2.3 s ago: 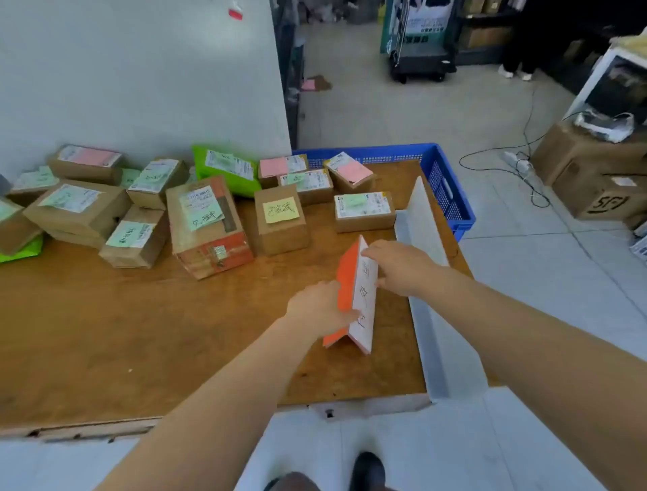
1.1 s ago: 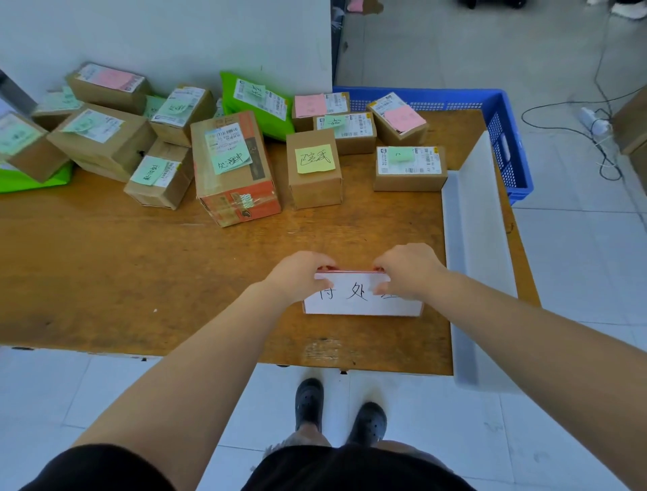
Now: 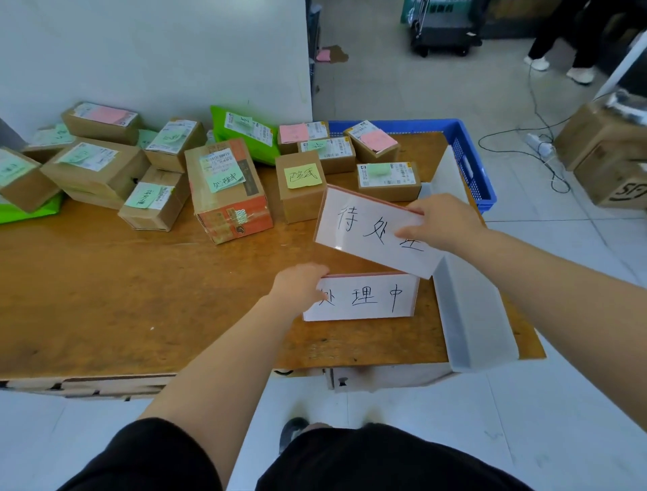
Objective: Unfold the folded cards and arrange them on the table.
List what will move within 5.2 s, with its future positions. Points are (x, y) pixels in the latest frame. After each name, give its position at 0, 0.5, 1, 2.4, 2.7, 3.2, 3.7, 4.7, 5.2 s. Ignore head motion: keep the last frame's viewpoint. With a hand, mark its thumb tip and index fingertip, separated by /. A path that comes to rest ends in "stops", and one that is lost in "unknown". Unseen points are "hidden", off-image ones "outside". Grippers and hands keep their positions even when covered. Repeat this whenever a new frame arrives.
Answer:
folded sign card reading 待处理: (379, 231) (351, 262) (356, 313) (312, 317) stops
folded sign card reading 处理中: (361, 297) (236, 302) (222, 306) (182, 310) (178, 272) (172, 252) (96, 285) (84, 330) (37, 328)
folded sign card reading 已完成: hidden hidden hidden hidden (221, 308) (178, 309) (59, 320) (24, 327) (17, 328)
left hand: (326, 290)/(325, 272) (208, 302)/(213, 286) (206, 302)/(206, 279) (159, 311)/(163, 288) (172, 306)/(173, 282) (135, 301)/(145, 290) (8, 314)/(25, 298) (29, 314)/(47, 297) outside
right hand: (391, 229)/(397, 213) (368, 259)/(375, 242) (375, 303)/(374, 283) (219, 292)/(223, 282) (216, 255)/(216, 236) (214, 234)/(216, 221) (157, 268)/(163, 256) (105, 307)/(122, 266) (22, 313)/(27, 301)

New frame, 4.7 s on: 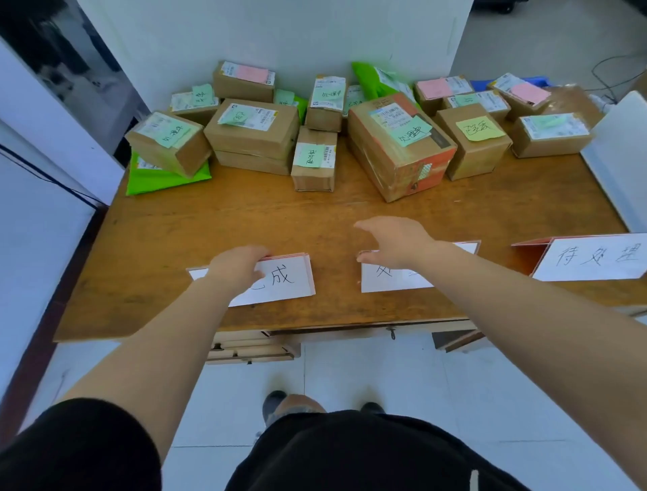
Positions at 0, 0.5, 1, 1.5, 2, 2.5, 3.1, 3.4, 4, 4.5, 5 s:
folded sign card reading 待处理: (591, 257) (591, 257) (591, 257) (591, 257) (591, 257) (591, 257) (591, 257) (591, 257) (591, 257) (618, 248) (621, 249)
folded sign card reading 处理中: (417, 267) (367, 267) (367, 267) (367, 267) (367, 267) (367, 267) (367, 267) (403, 265) (441, 265) (437, 274) (386, 271)
folded sign card reading 已完成: (258, 280) (277, 282) (289, 241) (307, 229) (289, 246) (309, 265) (302, 277) (290, 275) (267, 280) (246, 292) (246, 292)
folded sign card reading 异常: hidden hidden (245, 287) (212, 279) (137, 281) (123, 289) (120, 288) (120, 288) (120, 288) hidden hidden
left hand: (264, 268)/(268, 252) (200, 280)/(202, 264) (196, 269)/(189, 240) (178, 270)/(188, 258) (115, 277)/(126, 251) (132, 279)/(147, 263) (242, 268)/(247, 241) (296, 270)/(299, 245) (342, 269)/(335, 241) (521, 250)/(519, 222) (572, 250)/(564, 236)
right hand: (355, 256)/(352, 219) (257, 268)/(250, 257) (251, 227)/(248, 211) (267, 214)/(265, 200) (242, 229)/(240, 216) (269, 249)/(267, 238) (291, 258)/(292, 232) (380, 265)/(382, 230) (423, 260)/(420, 229) (561, 259)/(567, 217) (605, 245)/(594, 232)

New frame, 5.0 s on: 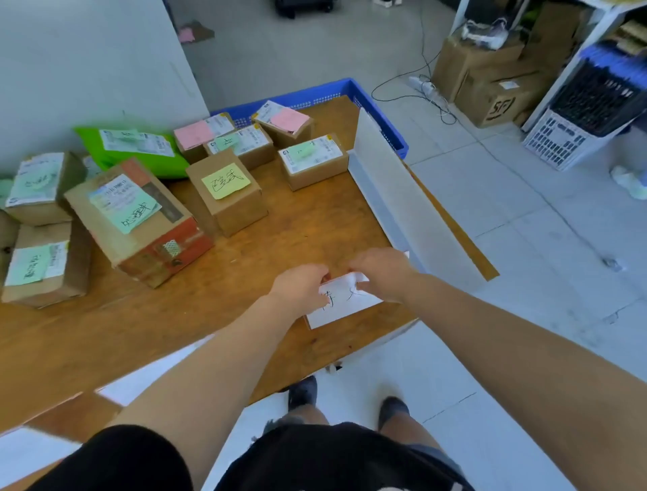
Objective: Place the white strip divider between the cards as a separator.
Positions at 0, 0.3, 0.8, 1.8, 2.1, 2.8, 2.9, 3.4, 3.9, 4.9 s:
folded sign card reading 待处理: (350, 294) (362, 287) (388, 269) (403, 265) stops
white translucent strip divider: (406, 202) (398, 207) (419, 202) (430, 201) (429, 205) (429, 205) (429, 206) (429, 203) (434, 156) (307, 250)
white translucent strip divider: hidden hidden hidden hidden hidden hidden hidden hidden (459, 234) (427, 190)
left hand: (328, 295)/(325, 278) (345, 290)/(338, 268) (374, 271)/(365, 250) (478, 202)/(460, 205) (471, 197)/(450, 202) (470, 193)/(451, 206) (468, 193)/(451, 205) (449, 192)/(461, 203) (429, 123)/(443, 145) (296, 227)/(303, 248)
right hand: (352, 282)/(347, 267) (421, 228)/(417, 186) (474, 215)/(469, 202) (477, 204)/(466, 215) (476, 207)/(464, 208) (478, 211)/(465, 211) (480, 210)/(468, 213) (479, 220)/(464, 215) (481, 215)/(475, 215) (355, 235)/(343, 200)

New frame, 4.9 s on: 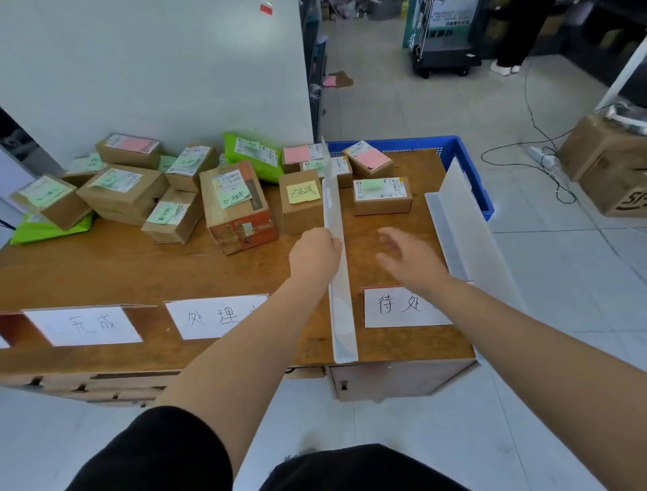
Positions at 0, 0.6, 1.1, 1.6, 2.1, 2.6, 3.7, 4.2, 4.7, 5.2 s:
white translucent strip divider: (338, 258) (333, 276) (325, 271) (329, 260) (330, 261) (326, 256) stops
white translucent strip divider: (470, 243) (470, 243) (470, 243) (470, 243) (470, 243) (479, 257) (477, 265) (503, 223) (389, 158) (72, 285)
white translucent strip divider: hidden hidden hidden hidden hidden hidden (505, 264) (559, 224) (478, 158) (199, 254)
left hand: (329, 234)/(329, 251) (330, 274)/(337, 284) (331, 266)/(330, 257) (332, 252)/(331, 245) (337, 248)/(332, 238) (445, 234)/(437, 220) (490, 250)/(489, 255) (489, 194)/(500, 208) (368, 122)/(381, 138) (2, 245)/(33, 270)
right hand: (374, 255)/(376, 226) (324, 316)/(324, 273) (320, 295)/(319, 271) (329, 282)/(326, 254) (332, 281)/(339, 252) (477, 237)/(480, 219) (499, 260)/(509, 267) (570, 214)/(577, 218) (506, 139)/(518, 153) (227, 225)/(215, 244)

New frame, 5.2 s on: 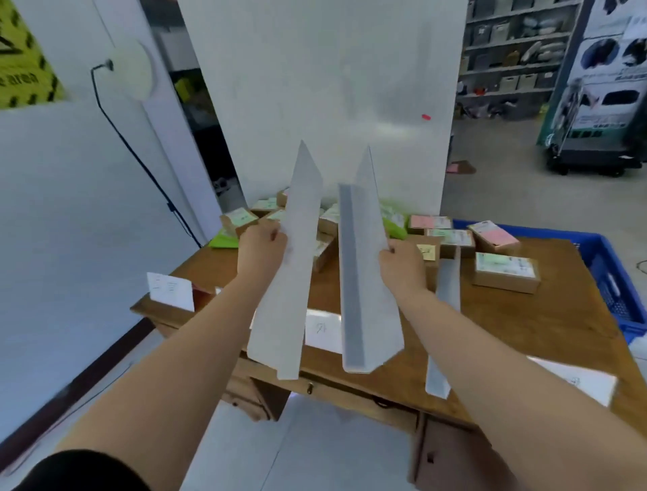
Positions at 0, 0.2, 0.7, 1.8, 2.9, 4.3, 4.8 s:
white translucent strip divider: (287, 268) (243, 276) (239, 253) (251, 260) (260, 268) (245, 286) (254, 301)
white translucent strip divider: (366, 268) (312, 276) (292, 267) (286, 272) (297, 292) (302, 289) (302, 289)
left hand: (274, 234)/(279, 252) (225, 244)/(228, 259) (218, 221)/(220, 229) (230, 223)/(220, 229) (236, 227)/(235, 237) (197, 247)/(198, 254) (212, 260)/(220, 260)
right hand: (389, 254)/(380, 264) (338, 267)/(332, 271) (305, 257)/(295, 261) (292, 254)/(288, 262) (299, 287)/(301, 284) (197, 258)/(211, 253) (210, 263)/(219, 258)

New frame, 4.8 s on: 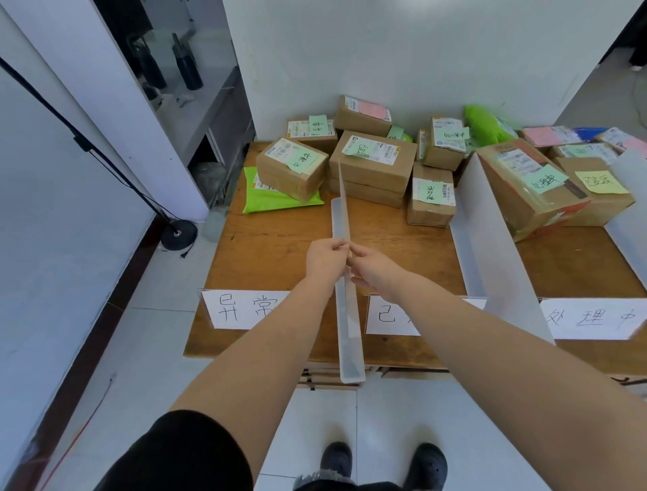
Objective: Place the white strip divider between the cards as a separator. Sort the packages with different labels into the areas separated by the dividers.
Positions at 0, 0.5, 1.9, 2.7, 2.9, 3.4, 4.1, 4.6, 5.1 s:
white translucent strip divider: (346, 278) (334, 278) (322, 271) (302, 252) stops
small cardboard box with green 待处理 note: (432, 196) (432, 196) (432, 196) (432, 196) (432, 196) (433, 196) (422, 210) (422, 208) (484, 198)
left hand: (344, 249)/(349, 245) (340, 252)/(348, 245) (349, 259)/(338, 240) (493, 193)/(488, 168) (503, 181)/(499, 151) (439, 178)/(430, 166) (416, 196)/(414, 197) (421, 200)/(419, 196) (512, 224)/(494, 201)
right hand: (345, 255)/(341, 240) (343, 265)/(329, 249) (364, 268)/(360, 251) (609, 195)/(596, 187) (595, 187)/(593, 177) (472, 189)/(473, 181) (431, 203)/(439, 204) (442, 202)/(454, 201) (553, 226)/(568, 212)

